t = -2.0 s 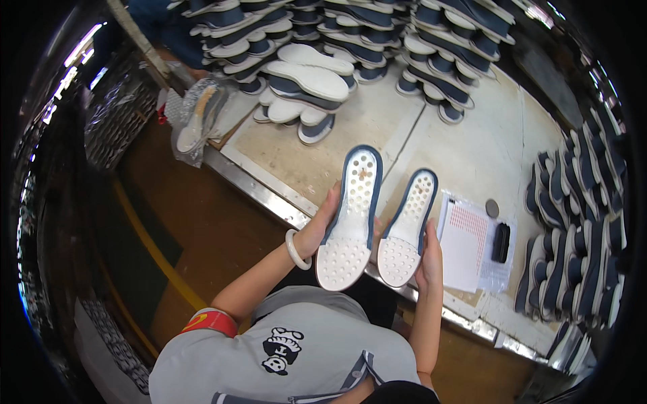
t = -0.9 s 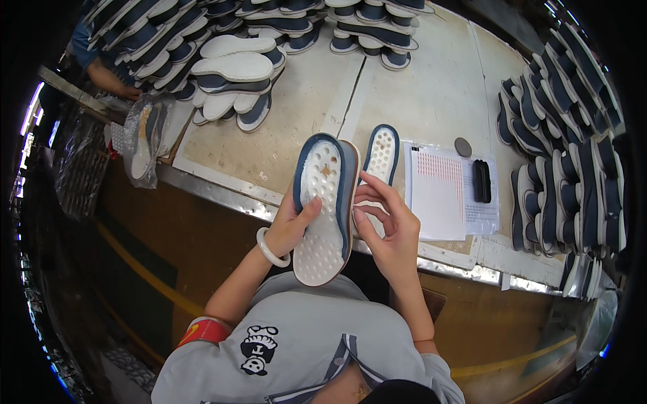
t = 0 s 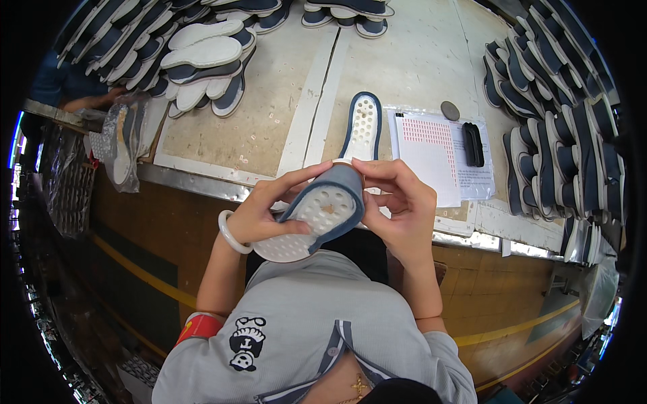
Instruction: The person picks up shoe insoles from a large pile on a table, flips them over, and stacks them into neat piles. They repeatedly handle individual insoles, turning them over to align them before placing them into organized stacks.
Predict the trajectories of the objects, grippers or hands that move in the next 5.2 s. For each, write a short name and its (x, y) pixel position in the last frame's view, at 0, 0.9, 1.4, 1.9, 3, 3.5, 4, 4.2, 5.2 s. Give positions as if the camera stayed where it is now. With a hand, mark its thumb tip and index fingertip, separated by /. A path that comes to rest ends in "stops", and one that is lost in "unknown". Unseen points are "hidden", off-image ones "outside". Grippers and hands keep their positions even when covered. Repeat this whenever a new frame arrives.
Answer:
navy and white wedge shoe sole: (311, 214) (301, 224) (301, 229) (300, 228) (309, 226) (316, 206) (318, 194) (314, 167) (298, 120)
left hand: (314, 236)/(320, 158) (302, 246)/(315, 192) (314, 240)/(327, 193) (316, 240)/(328, 196) (324, 235)/(336, 195) (337, 207)/(336, 164) (333, 191)/(323, 152) (297, 169)/(287, 127) (158, 100)/(168, 96)
right hand: (359, 196)/(357, 160) (364, 207)/(361, 191) (371, 210)/(354, 183) unknown

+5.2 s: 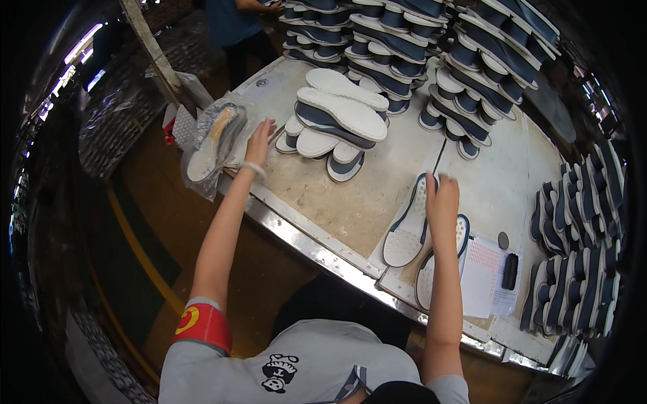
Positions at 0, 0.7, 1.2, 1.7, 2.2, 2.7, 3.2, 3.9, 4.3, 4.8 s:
navy and white wedge shoe sole: (411, 221) (422, 203) stops
short stack of shoe soles: (336, 123) (336, 122) (333, 122) (333, 126) (334, 131) (337, 133) (338, 133) (330, 123) (322, 121) (318, 113)
left hand: (268, 121)/(272, 120) (303, 80)/(311, 100) (283, 82)/(297, 110) (292, 83)/(305, 109) (294, 89)/(307, 111) (299, 89)/(314, 107) (300, 88)/(310, 104) (290, 78)/(295, 93) (288, 74)/(294, 91) (280, 64)/(292, 80)
right hand: (426, 177)/(434, 178) (383, 116)/(370, 123) (387, 116)/(368, 131) (376, 124)/(363, 130) (375, 135)/(368, 139) (376, 126)/(363, 136) (371, 132)/(366, 133) (363, 123)/(360, 123) (355, 118)/(352, 121) (350, 109)/(344, 112)

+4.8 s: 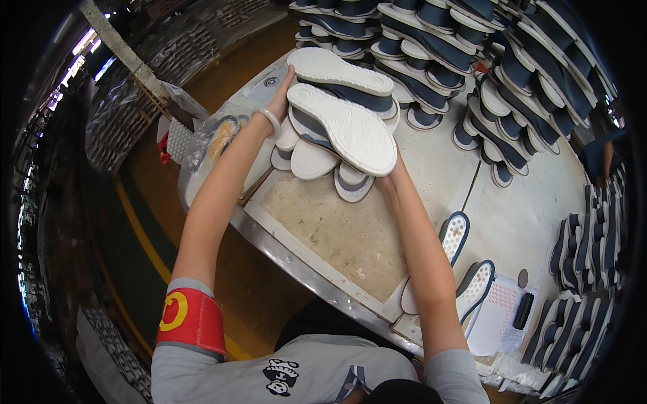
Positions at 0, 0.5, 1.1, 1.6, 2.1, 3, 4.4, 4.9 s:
short stack of shoe soles: (337, 126) (307, 105) (316, 107) (306, 101) (299, 92) (294, 91) (288, 89) (287, 87)
left hand: (291, 64)/(306, 80) (272, 54)/(286, 69) (288, 53)/(272, 52) (282, 51)/(270, 52) (279, 48)/(269, 47) (278, 50)/(269, 46) (276, 50)/(262, 47) (270, 48)/(263, 44)
right hand: (376, 123)/(368, 122) (335, 94)/(331, 106) (344, 124)/(343, 127) (335, 110)/(331, 110) (321, 102)/(327, 104) (323, 91)/(339, 91) (333, 72)/(340, 69) (322, 72)/(339, 57)

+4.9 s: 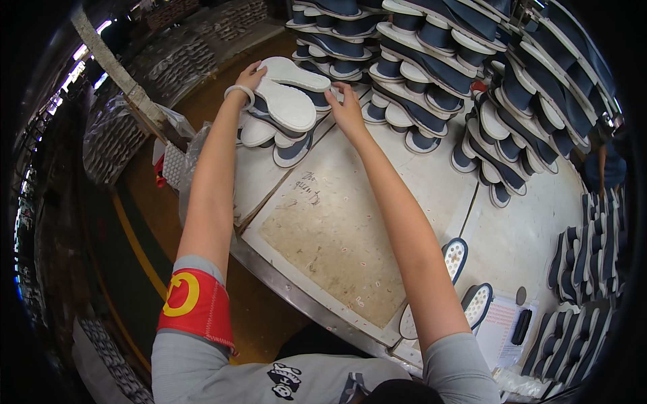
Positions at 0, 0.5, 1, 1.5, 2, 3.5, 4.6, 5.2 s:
left hand: (267, 68)/(259, 63) (308, 127)/(268, 121) (296, 101)/(258, 105) (298, 91)/(261, 96) (327, 116)/(271, 100) (255, 124)/(234, 136) (262, 124)/(230, 137) (263, 124)/(230, 135)
right hand: (320, 95)/(336, 78) (310, 83)/(329, 72) (312, 81)/(328, 73) (308, 86)/(328, 69) (319, 79)/(331, 73) (422, 313)/(419, 276) (286, 166)/(313, 132) (287, 166)/(316, 133)

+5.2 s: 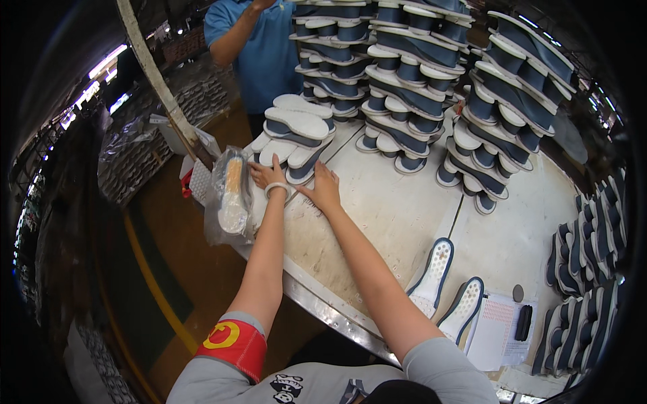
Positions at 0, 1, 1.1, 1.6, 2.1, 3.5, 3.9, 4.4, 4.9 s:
navy and white wedge shoe sole: (432, 280) (432, 280) (432, 280) (432, 280) (432, 280) (434, 296) (434, 314) (442, 357) (432, 374)
navy and white wedge shoe sole: (459, 312) (459, 312) (459, 312) (459, 312) (459, 312) (442, 312) (444, 313) (464, 322) (464, 322)
left hand: (275, 154)/(246, 163) (272, 155)/(257, 160) (272, 155)/(258, 159) (276, 153)/(249, 157) (275, 148)/(245, 157) (416, 289)/(424, 268) (413, 313)/(415, 286) (396, 353)/(408, 327) (374, 360)/(391, 341)
right hand: (296, 189)/(320, 161) (295, 186)/(320, 160) (294, 185)/(320, 159) (295, 185)/(320, 159) (406, 292)/(404, 258) (455, 319)/(462, 307) (456, 321)/(464, 309) (461, 355)/(484, 328) (466, 363)/(480, 339)

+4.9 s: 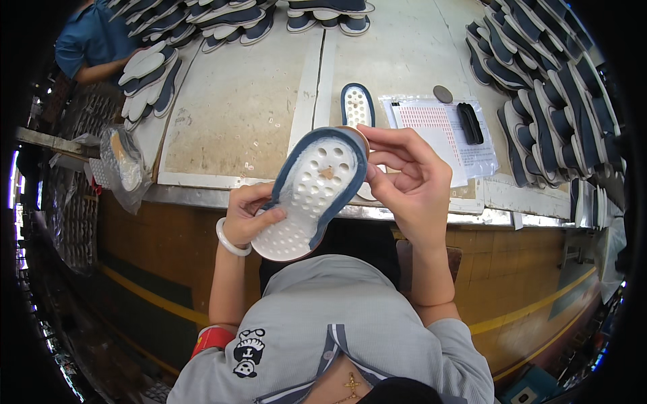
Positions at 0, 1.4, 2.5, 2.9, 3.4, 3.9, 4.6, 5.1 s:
navy and white wedge shoe sole: (308, 194) (312, 210) (315, 221) (305, 216) (303, 205) (297, 199) stops
left hand: (280, 218)/(285, 188) (287, 229)/(295, 178) (339, 206)/(338, 175) (324, 199)/(328, 178) (303, 191)/(312, 177) (288, 176)/(298, 169) (301, 166)/(312, 166) (301, 169)/(311, 170)
right hand: (365, 167)/(366, 129) (354, 186)/(350, 157) (369, 184)/(360, 160) (355, 175)/(346, 154) (340, 164)/(330, 139) (416, 127)/(416, 110) (407, 128)/(408, 120) (411, 124)/(411, 117)

